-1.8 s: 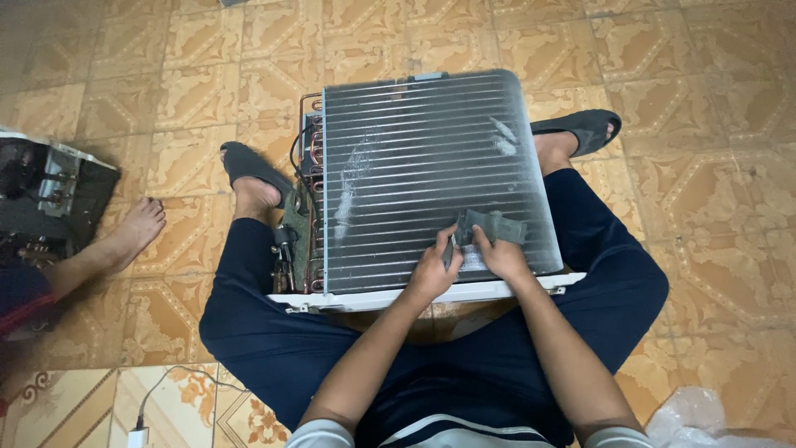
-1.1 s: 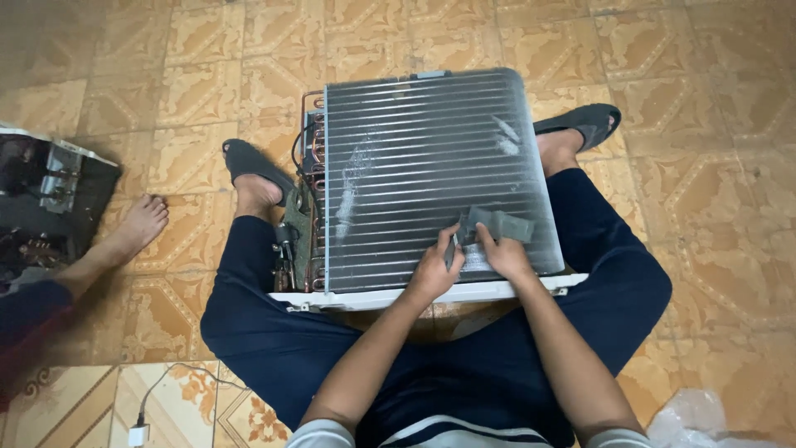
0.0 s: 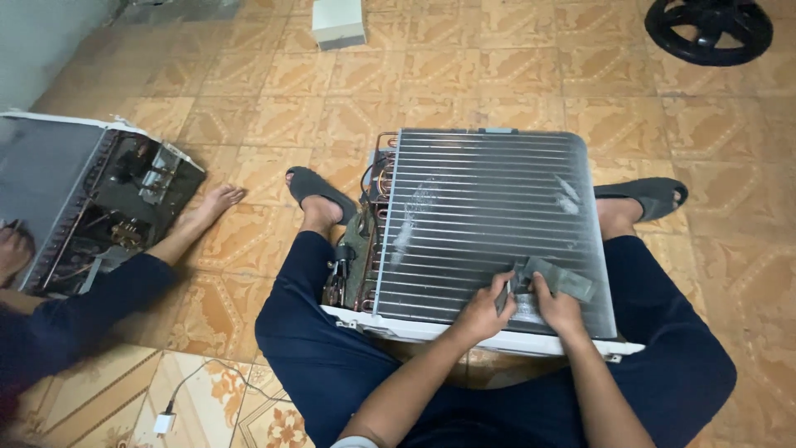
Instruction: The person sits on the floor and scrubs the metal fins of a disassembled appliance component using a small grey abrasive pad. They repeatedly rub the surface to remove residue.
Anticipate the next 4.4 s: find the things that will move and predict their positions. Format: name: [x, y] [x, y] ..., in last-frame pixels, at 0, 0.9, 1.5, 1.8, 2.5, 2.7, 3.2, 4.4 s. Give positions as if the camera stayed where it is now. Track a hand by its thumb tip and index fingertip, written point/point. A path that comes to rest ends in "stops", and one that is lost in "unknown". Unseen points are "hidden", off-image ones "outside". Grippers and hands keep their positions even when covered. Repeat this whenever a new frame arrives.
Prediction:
right hand: [526, 265]/[541, 292] [528, 265]/[535, 288] [524, 260]/[533, 291] [522, 261]/[530, 294] [524, 271]/[531, 303] [524, 268]/[529, 304] [537, 266]/[530, 287] [528, 277]/[533, 284]

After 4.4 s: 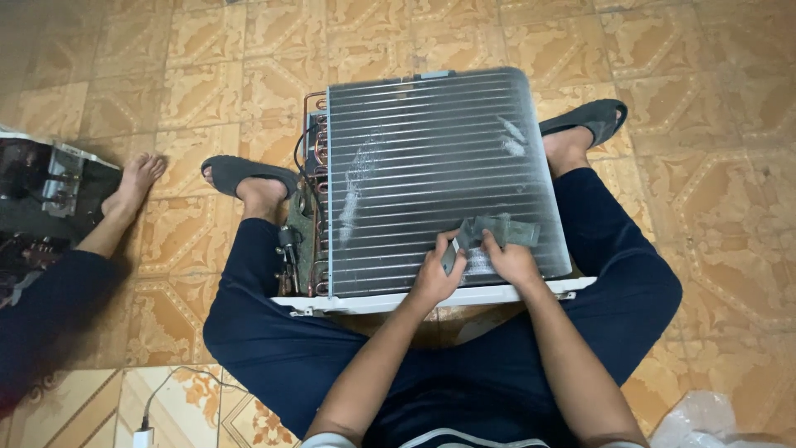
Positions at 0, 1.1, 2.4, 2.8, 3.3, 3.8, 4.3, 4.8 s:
right hand: [480, 235]/[489, 241] [477, 233]/[486, 258] [479, 235]/[488, 261] [482, 230]/[488, 255] [484, 234]/[489, 255] [481, 233]/[488, 262] [481, 227]/[485, 255] [482, 233]/[491, 268]

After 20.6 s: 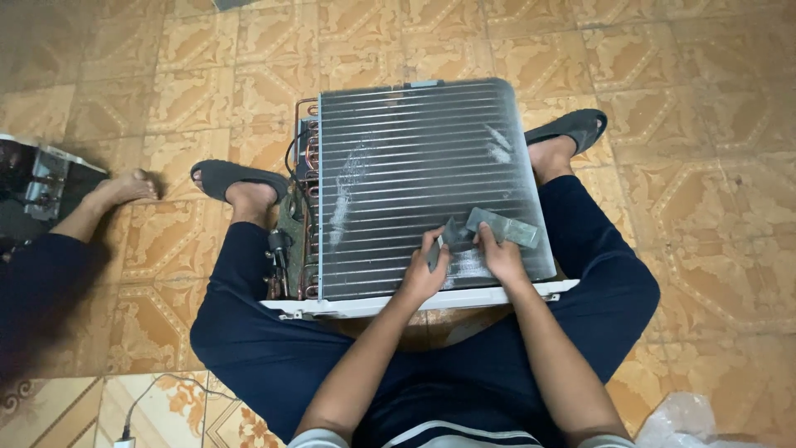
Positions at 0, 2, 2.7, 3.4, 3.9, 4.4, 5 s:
grey abrasive pad: [500, 228] [540, 162] [494, 255] [470, 277] [463, 289] [458, 297] [477, 242]
small metal blade: [434, 254] [431, 249] [417, 252] hidden hidden hidden [416, 273]
left hand: [445, 248]/[446, 232] [425, 279]/[437, 248] [422, 266]/[421, 240] [408, 305]/[402, 310] [401, 307]/[396, 314] [407, 320]/[397, 323] [415, 293]/[411, 300]
right hand: [475, 222]/[472, 248] [520, 179]/[524, 161] [494, 274]/[527, 286] [478, 302]/[504, 312] [477, 308]/[497, 321] [470, 321]/[498, 328] [482, 260]/[508, 274]

